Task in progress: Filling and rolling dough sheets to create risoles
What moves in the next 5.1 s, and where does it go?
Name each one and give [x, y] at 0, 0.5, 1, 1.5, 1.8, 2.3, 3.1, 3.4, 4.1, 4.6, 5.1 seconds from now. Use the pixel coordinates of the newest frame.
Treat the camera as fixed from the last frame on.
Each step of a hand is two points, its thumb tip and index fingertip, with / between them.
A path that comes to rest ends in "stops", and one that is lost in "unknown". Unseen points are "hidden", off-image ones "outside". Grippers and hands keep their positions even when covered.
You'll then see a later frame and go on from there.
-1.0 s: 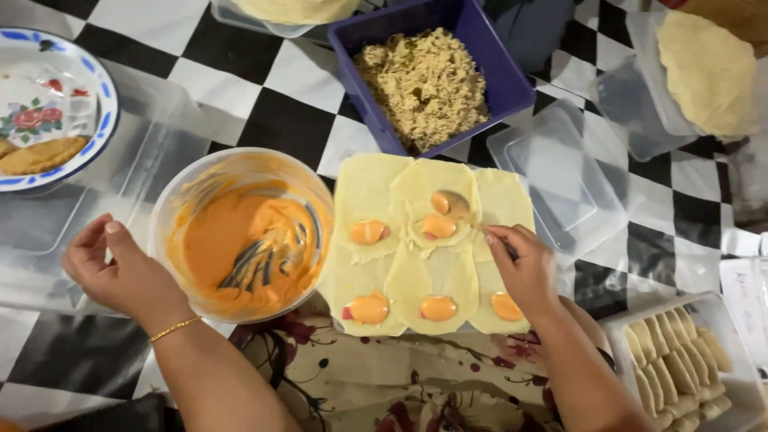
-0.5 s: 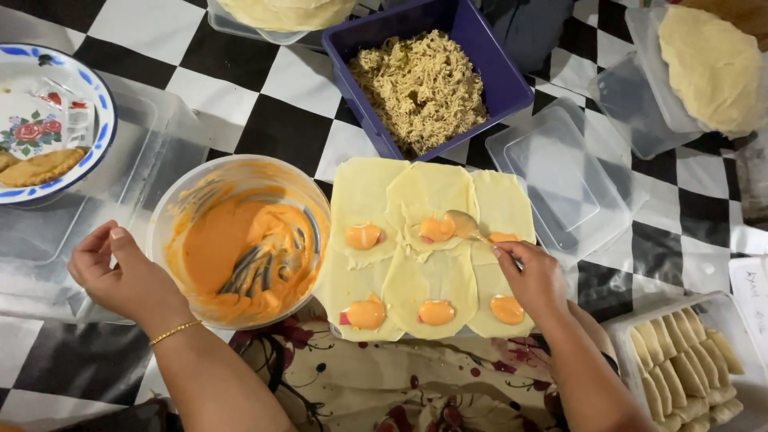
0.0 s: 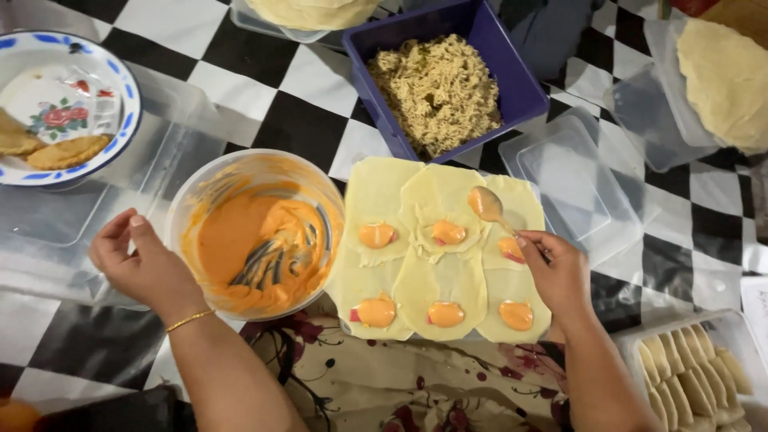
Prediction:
metal spoon: [499, 218] [299, 238] [296, 252] [305, 261] stops
thin dough sheet with orange filling: [443, 215] [443, 215] [443, 215] [443, 215] [443, 215] [448, 208] [451, 206] [454, 204] [444, 200] [446, 198] [460, 208]
left hand: [136, 222]/[134, 216] [126, 218]/[118, 216] [125, 216]/[120, 214] [126, 219]/[127, 213] [225, 196]/[216, 193] [430, 255]/[421, 241] [437, 220]/[435, 220] [430, 206]/[434, 205] [399, 221]/[396, 212] [402, 218]/[399, 217] [437, 234]/[445, 227]
right hand: [519, 245]/[517, 237] [330, 246]/[314, 245] [314, 271]/[319, 267] [378, 265]/[373, 246] [490, 243]/[488, 239] [467, 245]/[471, 249] [466, 232]/[464, 226] [468, 223]/[465, 221] [457, 232]/[445, 223] [450, 237]/[426, 224] [479, 245]/[479, 239]

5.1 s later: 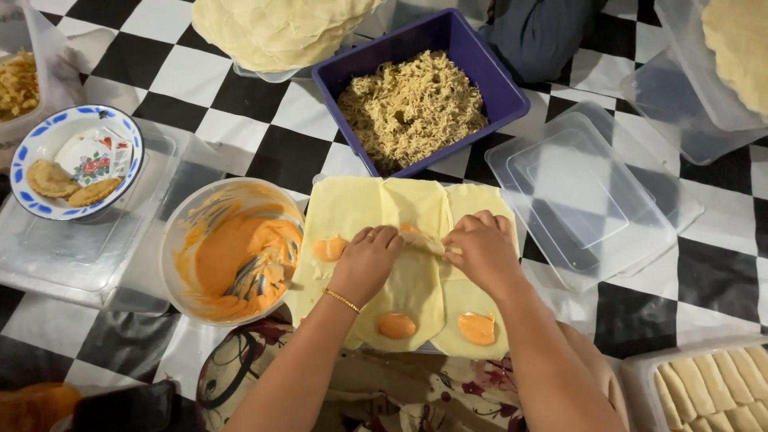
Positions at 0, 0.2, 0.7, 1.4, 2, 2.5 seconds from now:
thin dough sheet with orange filling: [415, 220] [417, 217] [414, 216] [415, 209] [411, 207] [411, 204]
left hand: [387, 247]/[395, 240] [394, 259]/[401, 242] [390, 249]/[392, 215] [422, 270]/[420, 233] [434, 281]/[422, 238] [428, 250]/[420, 216]
right hand: [448, 257]/[449, 250] [446, 249]/[448, 250] [422, 247]/[419, 244] [430, 235]/[420, 220] [437, 204]/[439, 200] [431, 203]/[430, 202]

